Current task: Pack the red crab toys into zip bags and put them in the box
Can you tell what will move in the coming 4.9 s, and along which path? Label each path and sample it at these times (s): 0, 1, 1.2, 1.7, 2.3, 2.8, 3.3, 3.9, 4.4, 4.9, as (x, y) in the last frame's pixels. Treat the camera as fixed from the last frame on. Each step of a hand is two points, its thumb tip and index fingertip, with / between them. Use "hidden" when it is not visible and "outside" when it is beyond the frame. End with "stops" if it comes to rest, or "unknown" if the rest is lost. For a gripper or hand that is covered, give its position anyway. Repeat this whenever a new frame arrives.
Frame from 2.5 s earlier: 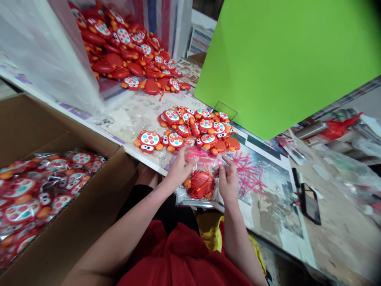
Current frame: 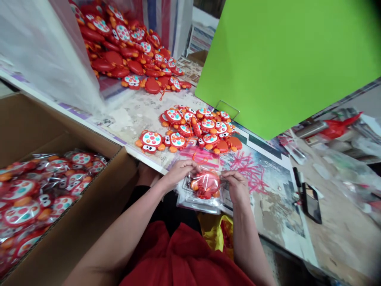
red crab toy: (151, 141) (151, 141) (151, 141) (151, 141) (210, 137) (221, 158) (210, 167) (210, 165) (211, 167) (210, 171)
clear zip bag: hidden (201, 188) (201, 188) (201, 188) (201, 188) (207, 190) (207, 192) (209, 192) (207, 192) (205, 197)
left hand: (196, 168)/(200, 172) (171, 162)/(180, 155) (201, 168)/(203, 168) unknown
right hand: (226, 175)/(224, 176) (217, 173)/(214, 169) (217, 173)/(214, 170) (159, 151)/(156, 135) (210, 141)/(210, 134) (222, 161)/(230, 153) (222, 163)/(219, 160) (227, 172)/(230, 161) (219, 172)/(219, 162) (216, 173)/(213, 166)

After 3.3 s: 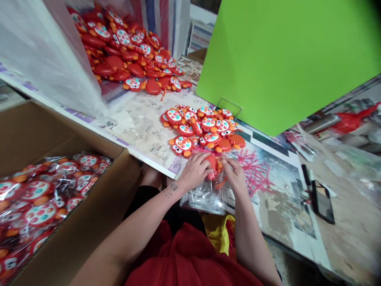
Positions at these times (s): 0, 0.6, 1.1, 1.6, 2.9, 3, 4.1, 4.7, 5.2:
red crab toy: (211, 166) (211, 164) (212, 166) (211, 170) (207, 184) (205, 185) (207, 190) (206, 191) (209, 189)
left hand: (212, 169)/(208, 169) (208, 168)/(208, 166) (207, 167)/(209, 167) (208, 170)/(208, 172) (203, 165)/(201, 166) (202, 165)/(200, 165) (200, 170)/(205, 167) (202, 170)/(202, 172) (202, 171)/(206, 167)
right hand: (223, 162)/(220, 159) (229, 171)/(232, 159) (221, 170)/(221, 161) (218, 172)/(215, 165) (220, 167)/(213, 161) (214, 167)/(208, 161) (252, 173)/(251, 171) (229, 167)/(226, 166) (229, 176)/(226, 172)

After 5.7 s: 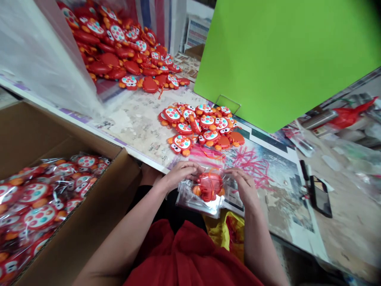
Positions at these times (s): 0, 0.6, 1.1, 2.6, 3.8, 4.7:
red crab toy: (209, 185) (180, 153) (23, 170) stops
clear zip bag: (207, 188) (182, 153) (24, 170) stops
red crab toy: (181, 143) (181, 143) (181, 143) (180, 143) (231, 151) (210, 162)
clear zip bag: hidden (203, 187) (203, 187) (203, 187) (207, 178) (210, 177)
left hand: (200, 170)/(202, 172) (161, 147)/(157, 137) (196, 212)/(210, 179) unknown
right hand: (230, 174)/(225, 173) (226, 169)/(220, 162) (220, 172)/(215, 168) (176, 156)/(174, 141) (230, 158)/(233, 149) (218, 149)/(213, 152)

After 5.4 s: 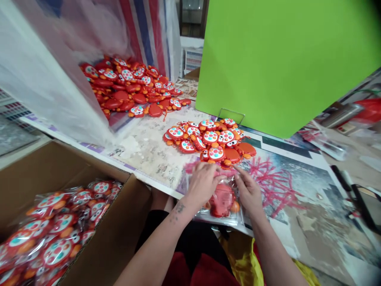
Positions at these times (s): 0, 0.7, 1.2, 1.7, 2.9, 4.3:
clear zip bag: (220, 200) (213, 199) (212, 202) (216, 198) (217, 194) hidden
left hand: (222, 174)/(220, 172) (208, 176)/(211, 173) (208, 178)/(214, 177) (207, 178)/(211, 171) (209, 177)/(211, 173) (153, 180)/(156, 165)
right hand: (236, 176)/(233, 166) (211, 174)/(207, 163) (208, 172)/(200, 162) (291, 187)/(291, 184) (238, 179)/(238, 176) (233, 182)/(228, 174)

